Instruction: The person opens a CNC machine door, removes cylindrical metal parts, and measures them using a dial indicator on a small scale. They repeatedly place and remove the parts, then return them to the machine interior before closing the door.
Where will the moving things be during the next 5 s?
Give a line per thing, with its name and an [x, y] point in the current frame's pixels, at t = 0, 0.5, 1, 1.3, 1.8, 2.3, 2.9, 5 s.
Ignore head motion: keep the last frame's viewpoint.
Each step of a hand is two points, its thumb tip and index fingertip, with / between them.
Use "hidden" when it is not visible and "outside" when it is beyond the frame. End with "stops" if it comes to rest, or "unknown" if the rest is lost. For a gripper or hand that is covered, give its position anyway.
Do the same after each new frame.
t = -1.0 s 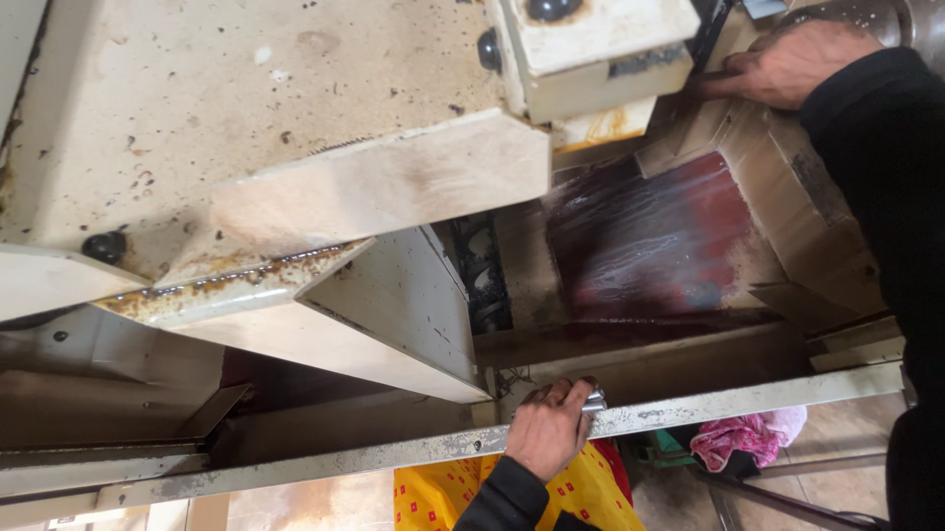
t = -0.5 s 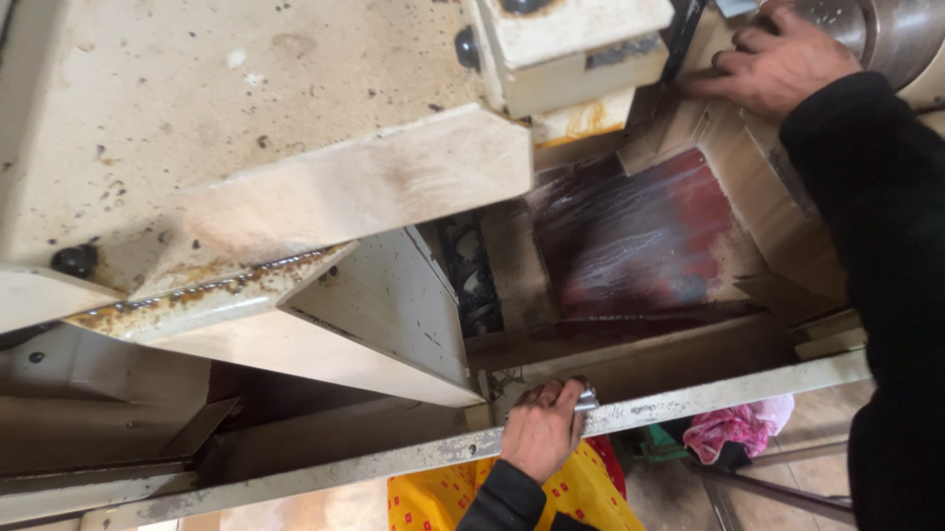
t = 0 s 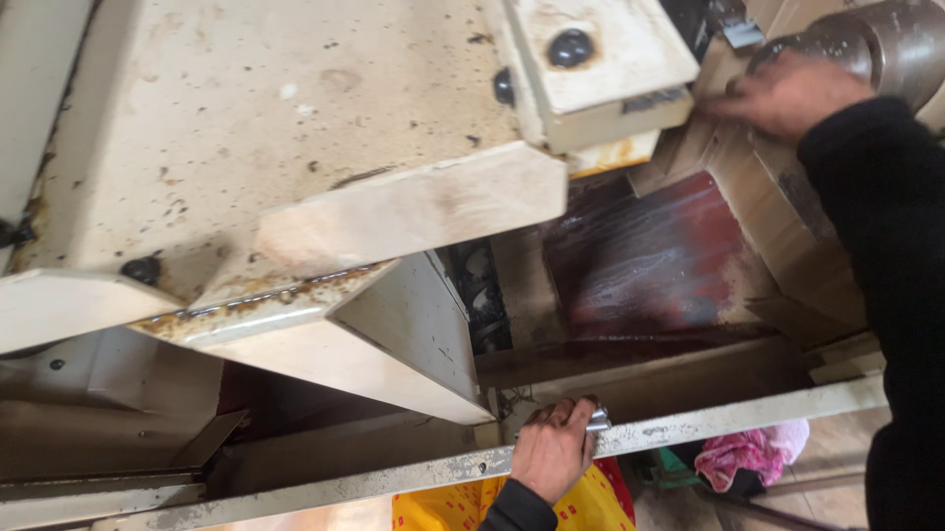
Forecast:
bunch of cylindrical metal pins: [594, 420] [592, 424] [591, 431] [593, 428] [591, 426] [589, 434] [595, 432] [556, 440]
left hand: [588, 434]/[587, 408] [589, 436]/[586, 410] [588, 441]/[590, 414] [589, 437]/[590, 412] [589, 435]/[588, 414] [583, 442]/[584, 412] [591, 425]/[587, 411] [565, 434]/[562, 416]
right hand: [747, 118]/[680, 110] [739, 129]/[701, 83] [757, 114]/[706, 87] [734, 151]/[706, 96] [751, 67]/[729, 79] [568, 90]/[569, 102] [541, 52]/[549, 58] [761, 327]/[750, 326]

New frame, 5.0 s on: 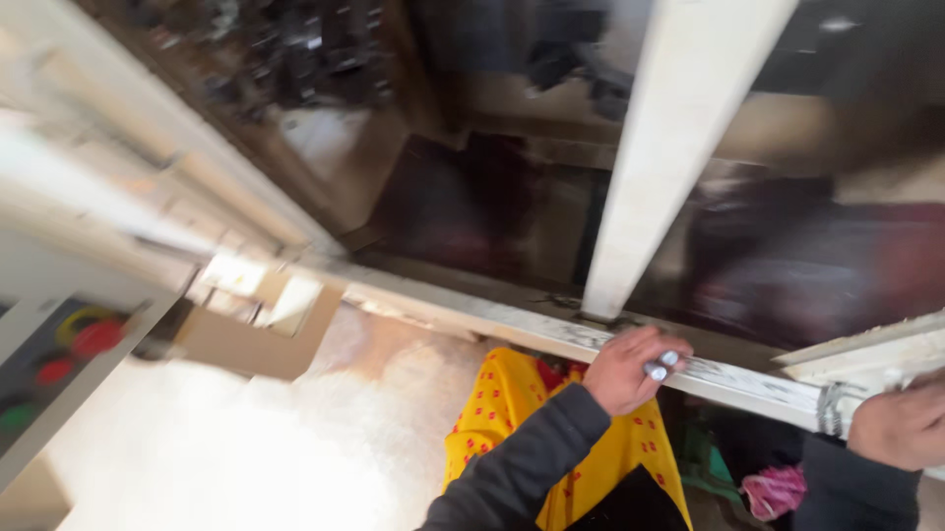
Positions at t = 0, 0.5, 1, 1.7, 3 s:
bunch of cylindrical metal pins: [661, 364] [313, 366] [143, 393] [128, 209] [490, 266]
cream sliding machine door with window slots: [185, 148] [185, 148] [185, 148] [185, 148] [337, 166]
left hand: [673, 363]/[679, 347] [320, 368]/[311, 350] [148, 395]/[130, 394] [152, 191]/[160, 194] [518, 275]/[526, 268]

